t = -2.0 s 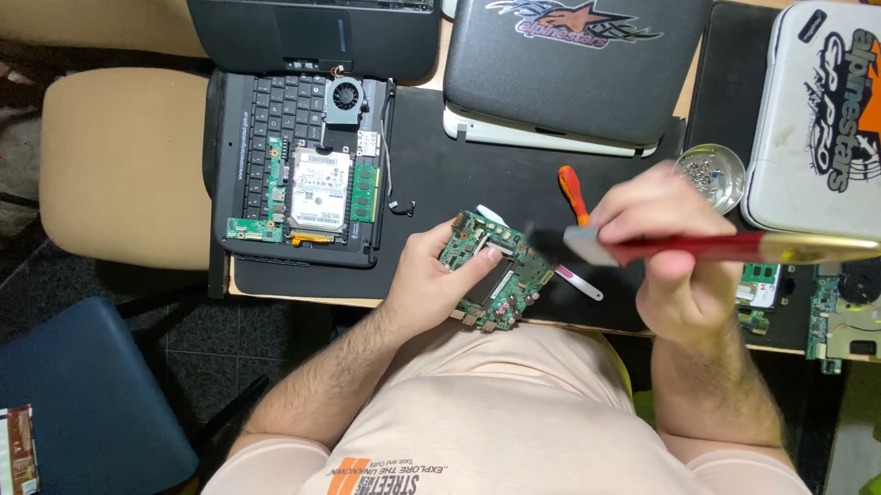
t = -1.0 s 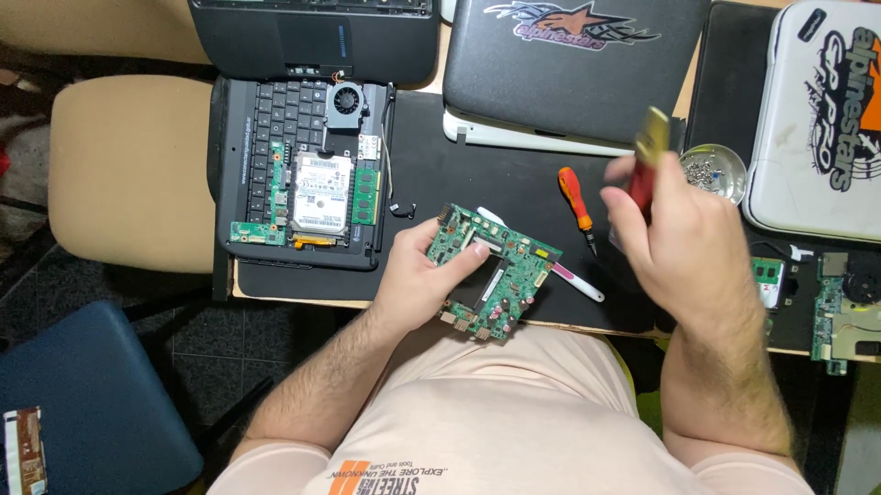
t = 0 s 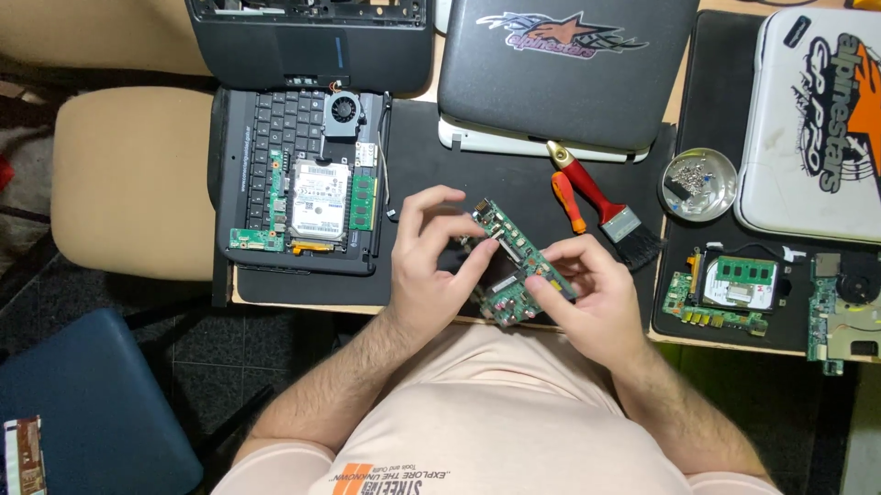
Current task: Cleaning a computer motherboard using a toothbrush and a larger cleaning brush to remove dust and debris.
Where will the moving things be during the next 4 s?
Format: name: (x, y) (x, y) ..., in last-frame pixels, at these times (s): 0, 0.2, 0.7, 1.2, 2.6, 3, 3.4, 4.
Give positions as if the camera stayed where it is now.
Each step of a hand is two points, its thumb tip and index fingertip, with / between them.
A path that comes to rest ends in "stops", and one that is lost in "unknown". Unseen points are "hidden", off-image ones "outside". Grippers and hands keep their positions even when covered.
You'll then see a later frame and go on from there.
green motherboard: (512, 267) (507, 263) (507, 260) (504, 265) (489, 278) stops
pink and white toothbrush: (541, 263) (541, 263) hidden hidden (547, 250) (554, 247) stops
left hand: (489, 234)/(476, 231) (490, 237)/(489, 234) (480, 234)/(476, 237) (493, 256)/(479, 202) (479, 262)/(479, 228) (485, 276)/(490, 239) stops
right hand: (535, 281)/(547, 260) (513, 290)/(535, 271) (517, 275)/(532, 262) (535, 273)/(548, 253) (569, 254)/(555, 241) (567, 250)/(560, 252) (563, 243)/(556, 250) (561, 244)/(558, 251)

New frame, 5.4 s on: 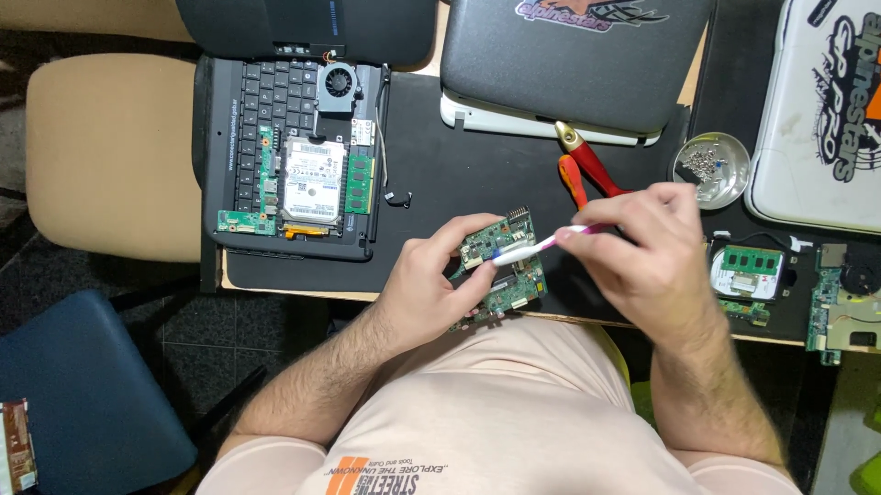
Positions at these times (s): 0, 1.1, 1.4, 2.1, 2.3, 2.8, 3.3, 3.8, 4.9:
pink and white toothbrush: (578, 232) (586, 229) (590, 227) (579, 234) (577, 234) (592, 232) (589, 230) (586, 230) (542, 237)
left hand: (488, 264)/(500, 223) (489, 263)/(501, 222) (489, 261)/(503, 222) (492, 260)/(506, 218) (490, 262)/(506, 220) (488, 264)/(502, 223) (486, 267)/(500, 226) (490, 265)/(506, 225) (479, 246)/(477, 213)
right hand: (566, 231)/(563, 239) (579, 226)/(575, 233) (583, 226)/(576, 231) (566, 233)/(563, 239) (568, 234)/(567, 237) (584, 231)/(579, 234) (576, 232)/(575, 235) (572, 235)/(567, 236) (613, 196)/(619, 169)

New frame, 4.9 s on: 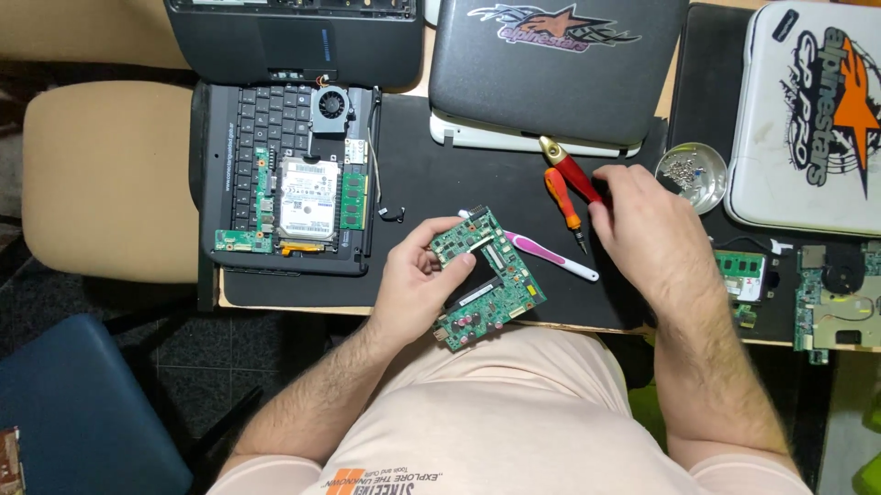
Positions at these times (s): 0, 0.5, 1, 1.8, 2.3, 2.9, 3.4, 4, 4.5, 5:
red-handled paintbrush: (592, 197) (648, 250) (571, 288) (592, 265) (593, 250) (565, 274) (632, 235) (579, 233) (595, 194) (565, 169)
left hand: (470, 257)/(467, 225) (479, 260)/(472, 219) (482, 271)/(475, 215) (473, 266)/(463, 218) (476, 273)/(469, 223) (472, 271)/(467, 220) (473, 268)/(467, 221) (487, 263)/(491, 233) (484, 262)/(496, 256) (514, 268)/(507, 264)
right hand: (598, 205)/(603, 179) (607, 248)/(628, 232) (535, 281)/(561, 278) (558, 246)/(584, 251) (554, 226)/(580, 237) (540, 250)/(567, 257) (607, 219)/(636, 215) (514, 247)/(561, 252) (586, 203)/(595, 171) (528, 245)/(535, 234)

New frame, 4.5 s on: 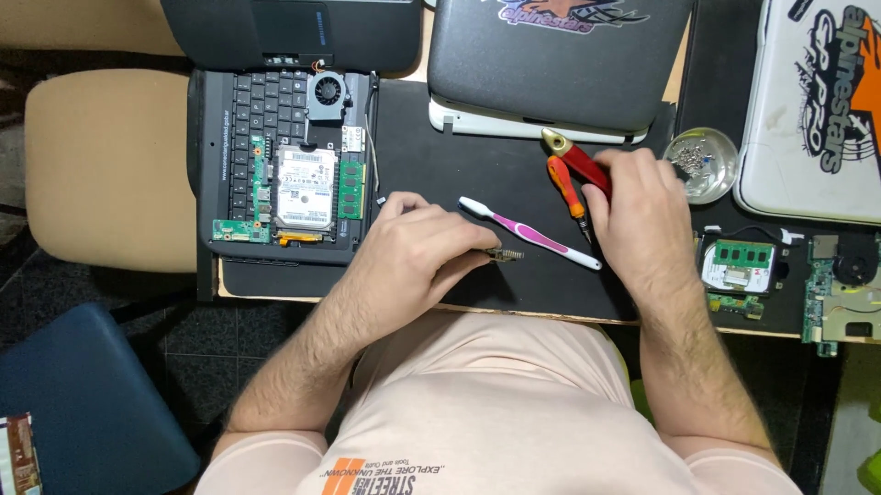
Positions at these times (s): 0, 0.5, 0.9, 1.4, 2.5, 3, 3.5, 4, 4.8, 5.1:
green motherboard: (485, 254) (492, 255) (501, 258) (488, 234) (480, 236) (479, 235) (481, 232) stops
red-handled paintbrush: (599, 182) (570, 155) stops
pink and white toothbrush: (529, 232) (534, 233) (610, 213) (623, 198) (579, 177) (592, 179) (592, 175) (592, 168) (589, 189) (622, 168)
left hand: (483, 252)/(495, 246) (513, 258)/(505, 254) (530, 261)/(522, 254) (542, 250)/(537, 246) (526, 252)/(523, 257) (534, 258)/(527, 256) (532, 254)/(528, 252) (531, 258)/(527, 250) (535, 246)/(531, 241) (535, 252)/(527, 248)
right hand: (590, 191)/(600, 158) (530, 235)/(537, 224) (642, 229)/(662, 210) (630, 167)/(648, 163) (586, 159)/(575, 149) (609, 143)/(600, 135) (604, 143)/(596, 133) (606, 139)/(593, 119) (585, 162)/(576, 141) (627, 133)/(620, 114)

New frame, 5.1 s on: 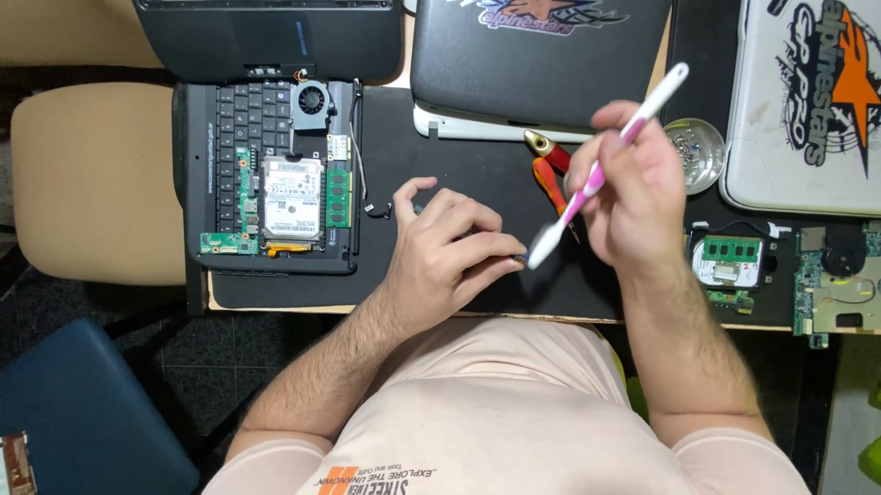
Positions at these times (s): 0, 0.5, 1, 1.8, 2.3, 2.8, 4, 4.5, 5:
red-handled paintbrush: (560, 159) (560, 159) (560, 159) (597, 172) (619, 177) (627, 194) (668, 166) (678, 157) (602, 154)
pink and white toothbrush: (603, 170) (601, 156) (606, 133) (510, 236) stops
left hand: (523, 255)/(516, 251) (523, 255)/(518, 250) (523, 252)/(519, 249) (530, 246)/(524, 230) (535, 251)/(521, 242) (520, 242)/(515, 242) (528, 226)/(529, 218) (532, 237)/(523, 234) (532, 238)/(523, 235)
right hand: (611, 133)/(604, 114) (608, 120)/(605, 109) (613, 102)/(611, 69) (599, 191)/(602, 167) (576, 166)/(575, 170) (577, 199)/(573, 217) (632, 160)/(600, 176) (644, 150)/(617, 174) (575, 140)/(582, 154)

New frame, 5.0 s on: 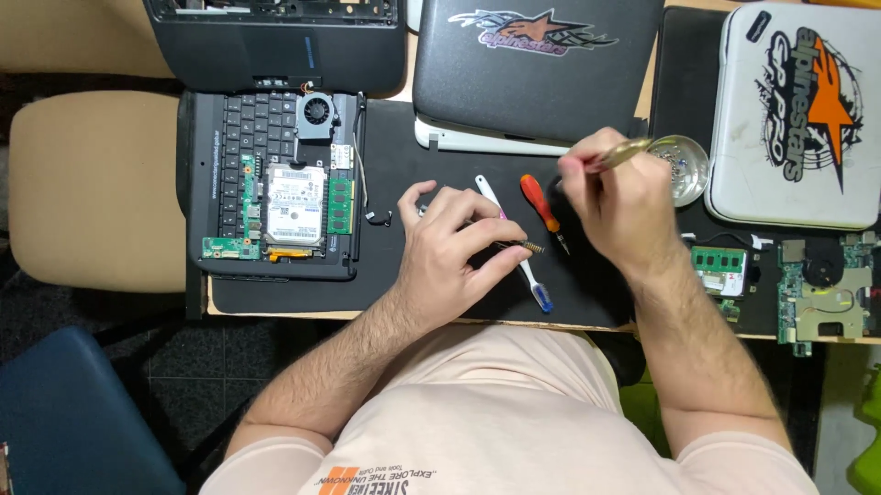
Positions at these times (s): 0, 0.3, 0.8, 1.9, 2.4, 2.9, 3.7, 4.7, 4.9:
green motherboard: (482, 234) (483, 229) (483, 218) (488, 210) (468, 200) (490, 243) (493, 261) (450, 249) (436, 250)
red-handled paintbrush: (595, 165) (688, 239) (603, 298) (662, 190) (586, 200) (540, 189) stops
pink and white toothbrush: (515, 243) (515, 243) (515, 243) (515, 243) (515, 243) (515, 243) (515, 243) (513, 222) (583, 196)
left hand: (528, 245)/(520, 241) (521, 231)/(516, 232) (519, 219)/(517, 215) (517, 216)/(519, 200) (452, 199)/(460, 159) (454, 226)/(451, 189) (476, 301)/(475, 249) (462, 305)/(452, 267) (454, 291)/(458, 270)
right hand: (569, 153)/(576, 166) (652, 223)/(624, 207) (552, 279)/(547, 279) (622, 204)/(645, 173) (569, 206)/(593, 181) (522, 270)/(522, 220) (534, 247)/(542, 196) (526, 225)/(533, 223) (605, 210)/(604, 209)

